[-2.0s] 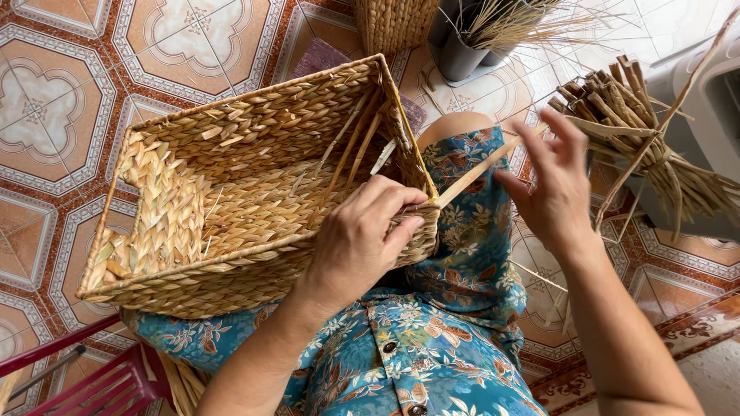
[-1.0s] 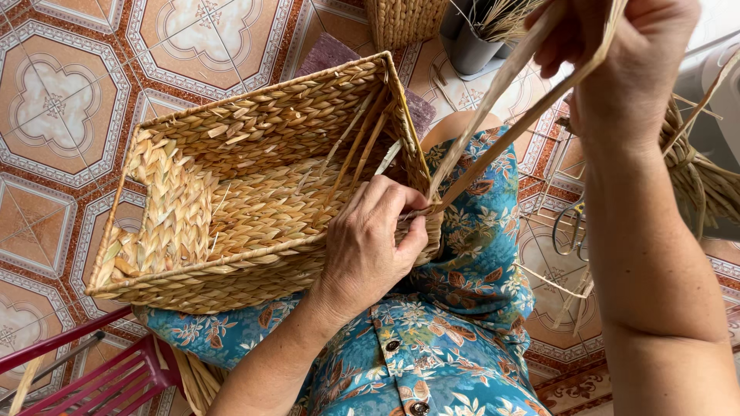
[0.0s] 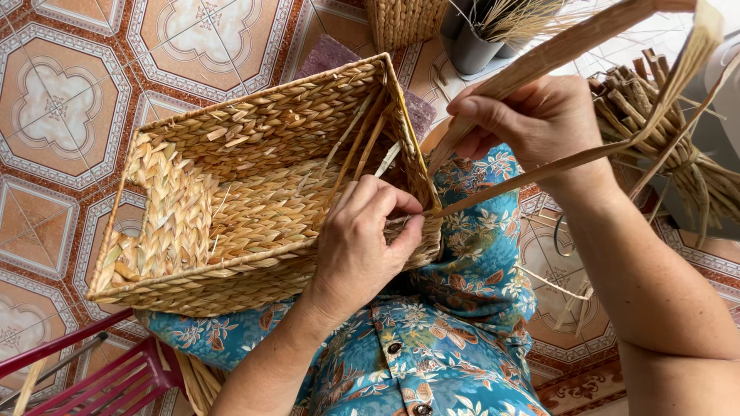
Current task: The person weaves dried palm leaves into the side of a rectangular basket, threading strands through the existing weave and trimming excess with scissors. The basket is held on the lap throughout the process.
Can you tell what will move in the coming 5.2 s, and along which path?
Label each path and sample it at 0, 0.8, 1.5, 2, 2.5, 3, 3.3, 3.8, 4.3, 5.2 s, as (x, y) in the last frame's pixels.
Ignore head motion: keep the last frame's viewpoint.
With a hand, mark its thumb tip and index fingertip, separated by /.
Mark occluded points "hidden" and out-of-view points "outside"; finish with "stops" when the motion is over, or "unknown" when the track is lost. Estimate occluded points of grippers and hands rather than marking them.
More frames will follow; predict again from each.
rectangular woven basket: (272, 193) (276, 190) (277, 189) (275, 193) (277, 194) (276, 193) (274, 193) (271, 189) (261, 203) (300, 277)
long dried palm leaf strip: (601, 150) (523, 74) (492, 44) (476, 28) (475, 48) (535, 317) (514, 263) (543, 270) (532, 178) (452, 256)
left hand: (420, 220)/(409, 211) (420, 224)/(407, 200) (423, 215)/(419, 198) (424, 205)/(423, 196) (418, 207)/(416, 196) (437, 221)/(419, 211) (433, 215)/(408, 202) (417, 233)/(416, 215) (405, 231)/(396, 227) outside/(296, 351)
right hand: (471, 107)/(460, 106) (415, 144)/(417, 148) (410, 154)/(411, 153) (448, 228)/(453, 220) (442, 263)/(451, 259) (481, 254)/(478, 228) (591, 288)/(534, 303) outside/(683, 373) (735, 126)/(696, 141) (533, 149)/(509, 143)

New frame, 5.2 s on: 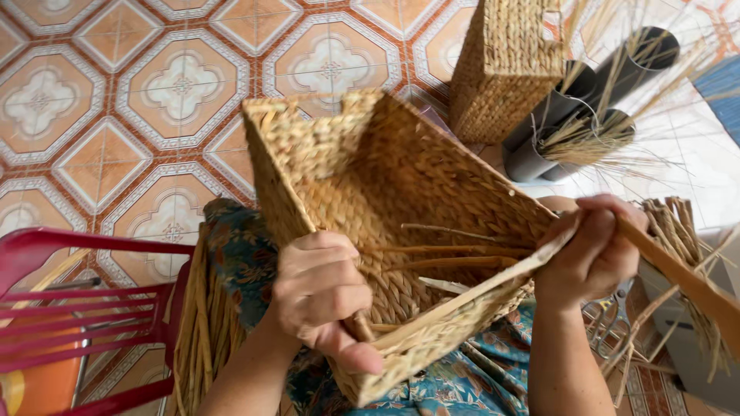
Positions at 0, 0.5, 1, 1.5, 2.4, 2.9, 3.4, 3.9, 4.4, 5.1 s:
rectangular woven basket: (399, 237) (373, 197) (351, 203) (353, 202) (373, 206) (374, 197) (353, 205) (361, 192) stops
long dried palm leaf strip: (526, 268) (455, 247) (415, 200) (399, 180) (422, 145) (394, 149) (377, 175) (389, 183) (359, 160) (343, 158)
left hand: (378, 368)/(365, 301) (303, 278)/(307, 263) (292, 287)/(291, 277) (301, 282)/(294, 276) (389, 188)/(392, 178) (115, 314)/(138, 313) (252, 296)/(233, 261) (310, 278)/(300, 277) (318, 277)/(295, 262) (317, 278)/(290, 281)
right hand: (609, 213)/(587, 205) (508, 222)/(493, 222) (552, 136)/(536, 148) (393, 95)/(392, 118) (405, 117)/(395, 122) (425, 106)/(406, 118) (382, 136)/(378, 138) (325, 177)/(326, 177) (320, 180)/(325, 183) (316, 239)/(316, 238)

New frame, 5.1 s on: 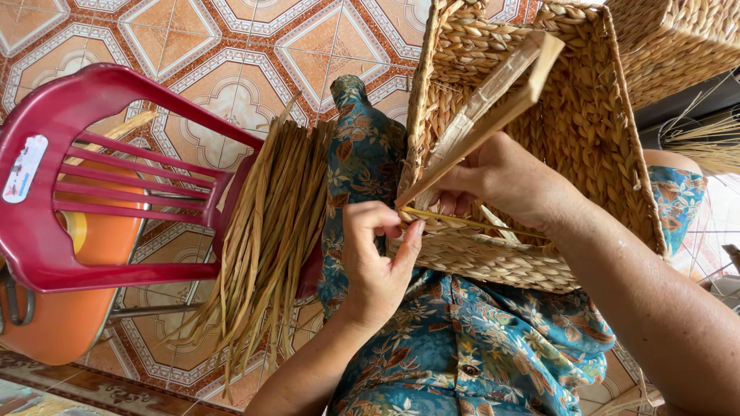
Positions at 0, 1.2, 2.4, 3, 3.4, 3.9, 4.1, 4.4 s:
long dried palm leaf strip: (509, 98) (479, 101) (420, 329) (393, 305) (393, 299) (499, 54) (507, 69) (522, 72)
left hand: (421, 222)/(398, 214) (387, 208)/(392, 199) (398, 211)/(400, 202) (401, 214)/(401, 205) (402, 211)/(410, 202) (415, 202)/(407, 199) stops
right hand: (432, 180)/(428, 180) (439, 175)/(433, 177) (421, 280)/(406, 261) (388, 353)/(387, 341) (392, 400)/(383, 377) outside unknown

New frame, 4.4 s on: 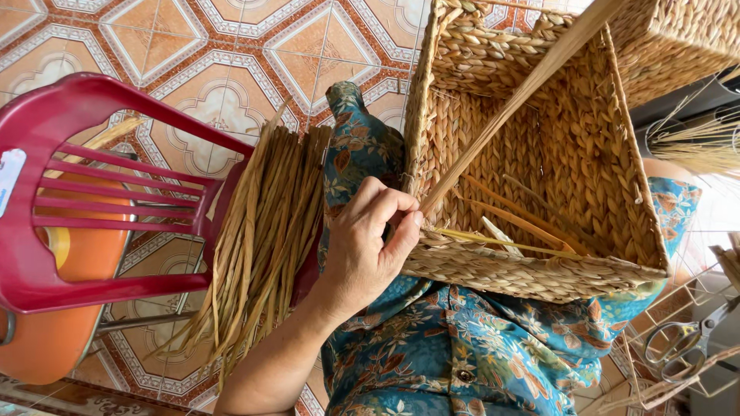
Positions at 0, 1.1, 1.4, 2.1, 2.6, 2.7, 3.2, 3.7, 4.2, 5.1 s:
rectangular woven basket: (526, 153) (540, 153) (548, 152) (548, 154) (548, 154) (547, 155) (551, 155) (550, 155) (551, 159) (544, 168)
long dried palm leaf strip: (526, 90) (541, 97) (505, 98) (499, 103) (496, 100) (512, 108) (481, 99) (479, 104) (485, 167) (485, 341)
left hand: (419, 215)/(414, 210) (436, 234)/(421, 206) (437, 234)/(420, 203) (434, 234)/(418, 204) (434, 234)/(418, 204) (434, 234)/(417, 205) (435, 235)/(417, 209) (440, 236)/(436, 238) (430, 231)/(426, 206) (420, 226)/(418, 211)

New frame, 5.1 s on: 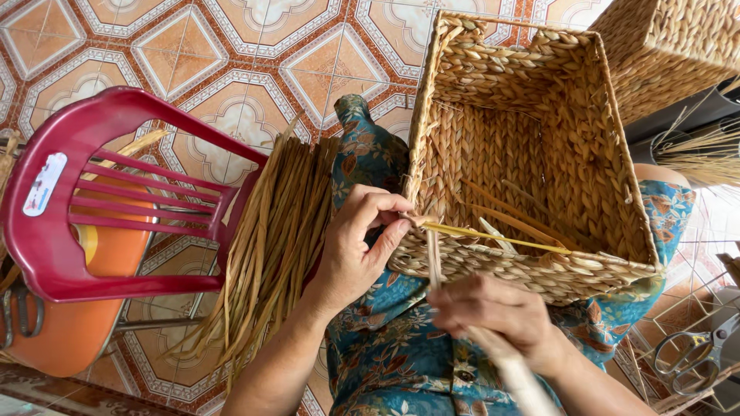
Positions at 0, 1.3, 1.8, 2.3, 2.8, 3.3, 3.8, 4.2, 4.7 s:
rectangular woven basket: (523, 162) (513, 159) (517, 143) (522, 151) (530, 150) (530, 149) (532, 148) (527, 151) (529, 159)
long dried palm leaf strip: (474, 329) (535, 138) (504, 81) (531, 112) (488, 97) (499, 94) (494, 100) (468, 128) (461, 145)
left hand: (409, 222)/(407, 207) (433, 224)/(422, 214) (424, 210)/(414, 209) (428, 227)/(416, 206) (430, 227)/(419, 199) (430, 227)/(420, 202) (427, 231)/(426, 199) (428, 214)/(415, 211) (427, 213)/(412, 211)
right hand: (446, 327)/(436, 312) (645, 71)/(622, 93) unknown

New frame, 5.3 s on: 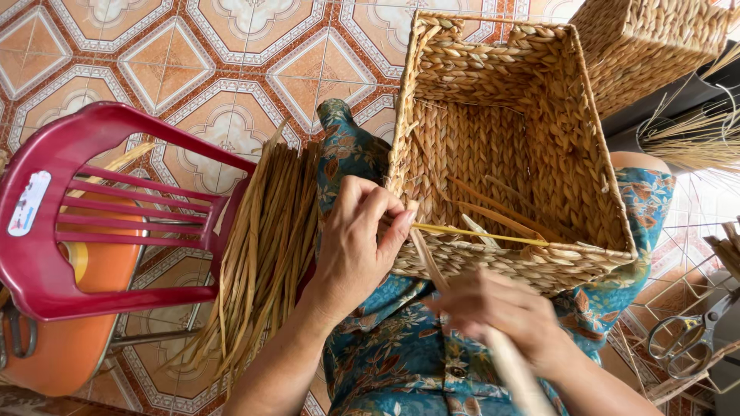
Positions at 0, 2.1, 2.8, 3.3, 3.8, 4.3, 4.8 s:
rectangular woven basket: (503, 156) (496, 158) (497, 125) (495, 135) (501, 131) (502, 135) (503, 141)
long dried palm leaf strip: (468, 314) (483, 74) (481, 76) (489, 103) (463, 98) (441, 140) (429, 183)
left hand: (414, 213)/(397, 213) (413, 216)/(406, 218) (407, 199)/(399, 200) (416, 220)/(403, 208) (418, 223)/(401, 203) (419, 227)/(404, 203) (411, 204)/(403, 204)
right hand: (458, 325)/(451, 317) outside outside (512, 68)/(475, 103) (475, 76)/(452, 111) (455, 166)/(463, 168) (425, 303)/(423, 292)

